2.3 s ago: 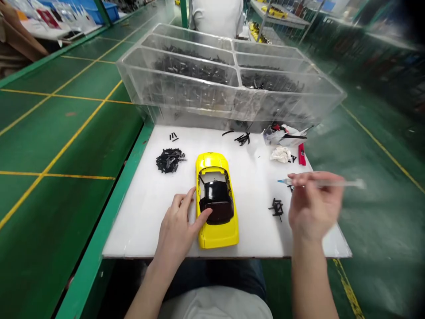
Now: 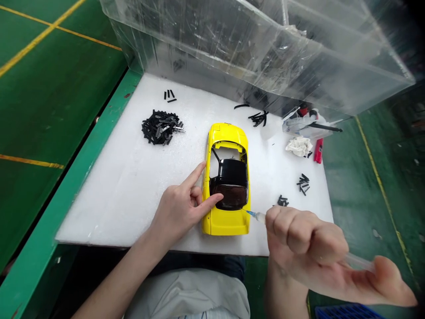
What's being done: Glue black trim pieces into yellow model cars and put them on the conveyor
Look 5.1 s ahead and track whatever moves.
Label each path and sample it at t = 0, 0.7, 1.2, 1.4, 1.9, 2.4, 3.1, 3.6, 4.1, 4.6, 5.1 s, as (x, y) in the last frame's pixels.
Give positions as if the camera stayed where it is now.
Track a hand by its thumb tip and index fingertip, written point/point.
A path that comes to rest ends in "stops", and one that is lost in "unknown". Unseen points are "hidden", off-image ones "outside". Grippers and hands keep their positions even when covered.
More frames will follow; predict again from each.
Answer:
clear syringe with blue tip: (315, 243) (311, 242) (329, 191) (312, 167) (296, 162) (282, 158) stops
curved black trim strip: hidden hidden hidden hidden hidden (224, 189) (224, 212) (229, 211) (232, 215) (230, 212) (230, 209)
left hand: (221, 194)/(205, 161) (221, 194)/(204, 161) (218, 193)/(202, 162) (216, 192)/(202, 162) (214, 194)/(203, 165) (195, 196)/(200, 212) (211, 203)/(204, 187) (213, 201)/(204, 185) stops
right hand: (399, 274)/(326, 253) (381, 271)/(326, 252) (394, 193)/(323, 206) (371, 159)/(337, 165) (230, 107)/(234, 105) (227, 219)/(219, 217) (241, 213)/(227, 211) (255, 224)/(237, 214) (260, 226)/(241, 214) (263, 225)/(242, 213) (267, 217)/(244, 209)

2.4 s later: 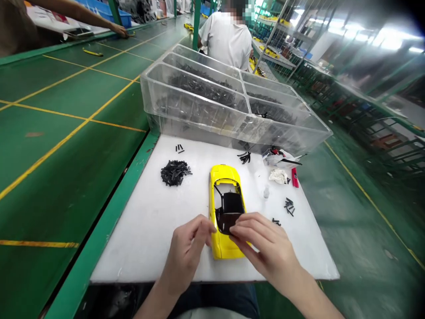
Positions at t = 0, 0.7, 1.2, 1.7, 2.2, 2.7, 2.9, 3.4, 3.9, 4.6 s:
yellow model car body: (228, 210) (228, 210) (228, 210) (228, 210) (228, 210) (228, 210) (228, 210) (228, 210) (228, 210) (227, 228)
white glue squeeze bottle: (256, 166) (256, 166) (256, 166) (256, 166) (256, 166) (256, 166) (256, 166) (256, 166) (260, 163) (290, 201)
curved black trim strip: (231, 214) (232, 234) (236, 233) (238, 237) (237, 234) (236, 231) (237, 233) (237, 233) hidden hidden
left hand: (212, 222)/(215, 236) (221, 229)/(213, 216) (222, 227)/(213, 215) (223, 229)/(214, 214) (222, 229)/(213, 214) (222, 228)/(212, 213) (223, 227)/(213, 213) (219, 223)/(213, 210) (200, 233)/(195, 219) (257, 231)/(262, 209)
right hand: (235, 236)/(230, 234) (244, 234)/(234, 233) (256, 243)/(242, 236) (261, 246)/(245, 236) (263, 244)/(245, 235) (264, 236)/(246, 232) (261, 211)/(252, 205) (255, 201)/(248, 196) (257, 172)/(267, 161) (300, 193)/(280, 190)

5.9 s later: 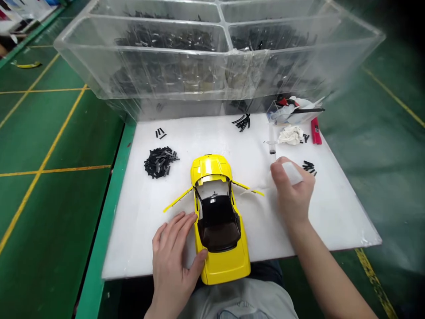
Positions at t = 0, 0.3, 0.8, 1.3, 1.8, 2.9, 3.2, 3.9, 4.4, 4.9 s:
white glue squeeze bottle: (288, 175) (271, 178) (267, 177) (266, 177) (273, 176) (273, 175) (274, 174) (189, 193) (175, 199) (173, 206)
right hand: (271, 162)/(282, 185) (256, 167)/(274, 191) (253, 167)/(268, 190) (253, 167)/(267, 191) (260, 165)/(276, 190) (263, 163)/(274, 186) (270, 160)/(275, 184) (188, 177)/(208, 203) (180, 187)/(196, 208) (184, 189)/(199, 213)

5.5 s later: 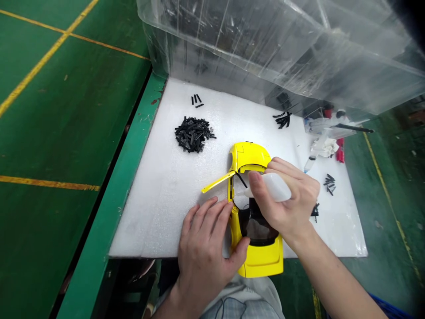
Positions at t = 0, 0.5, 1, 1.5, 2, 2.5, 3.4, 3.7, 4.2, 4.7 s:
white glue squeeze bottle: (274, 187) (292, 172) (307, 137) (312, 148) (301, 141) stops
short black trim piece: hidden hidden hidden hidden (339, 204) (374, 235) (278, 192) (272, 190) (270, 189) hidden
left hand: (242, 232)/(233, 206) (238, 231)/(234, 205) (231, 227)/(233, 204) (232, 227)/(233, 204) (234, 231)/(235, 211) (369, 237)/(351, 257) (224, 201)/(222, 190) (225, 201)/(224, 190) (226, 201)/(225, 191) (282, 186)/(288, 184)
right hand: (250, 172)/(270, 202) (294, 152)/(294, 182) (304, 138)/(307, 143) (322, 155)/(323, 147) (340, 199)/(331, 199) (402, 235)/(374, 231) (279, 197)/(277, 192) (273, 195)/(270, 190) (272, 193)/(269, 189) (278, 204)/(265, 202)

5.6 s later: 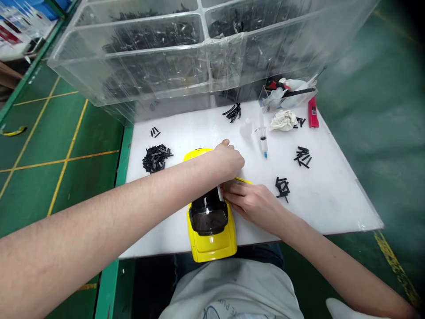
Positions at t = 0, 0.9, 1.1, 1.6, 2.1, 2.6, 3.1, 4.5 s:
short black trim piece: hidden hidden hidden (155, 170) (165, 195) (184, 222) (190, 231) (213, 201)
left hand: (223, 182)/(234, 177) (135, 184)/(138, 185) (151, 176)/(150, 176) (152, 173)/(154, 175) (152, 194)/(156, 204) (180, 232)/(185, 229) (180, 235)/(187, 242) (183, 214)/(179, 202)
right hand: (229, 196)/(221, 195) (233, 199)/(229, 205) (232, 193)/(229, 199) (233, 192)/(229, 197) (208, 186)/(200, 197) (171, 230)/(175, 228) (175, 230)/(186, 231) (215, 201)/(217, 204)

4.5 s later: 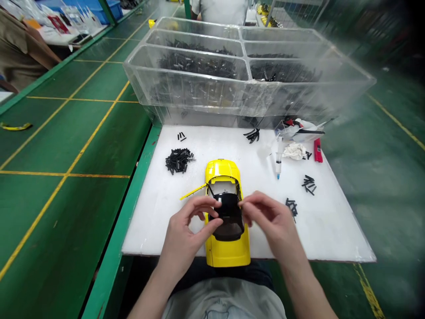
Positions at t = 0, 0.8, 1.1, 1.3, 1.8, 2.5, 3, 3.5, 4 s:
short black trim piece: (240, 206) (279, 196) stops
short black trim piece: hidden (176, 166) (209, 188) (222, 201) (221, 219) (204, 211) (210, 200) stops
left hand: (214, 213)/(209, 201) (180, 171)/(181, 174) (207, 188)/(206, 197) (222, 205)/(220, 215) (221, 223)/(218, 227) (200, 214)/(202, 214) (209, 202)/(210, 202) stops
right hand: (249, 205)/(246, 209) (301, 202)/(294, 200) (258, 192)/(250, 196) (223, 198)/(224, 203) (223, 207)/(227, 218) (237, 204)/(227, 201) (241, 204)/(231, 202) (242, 204)/(233, 203) (241, 198)/(232, 199)

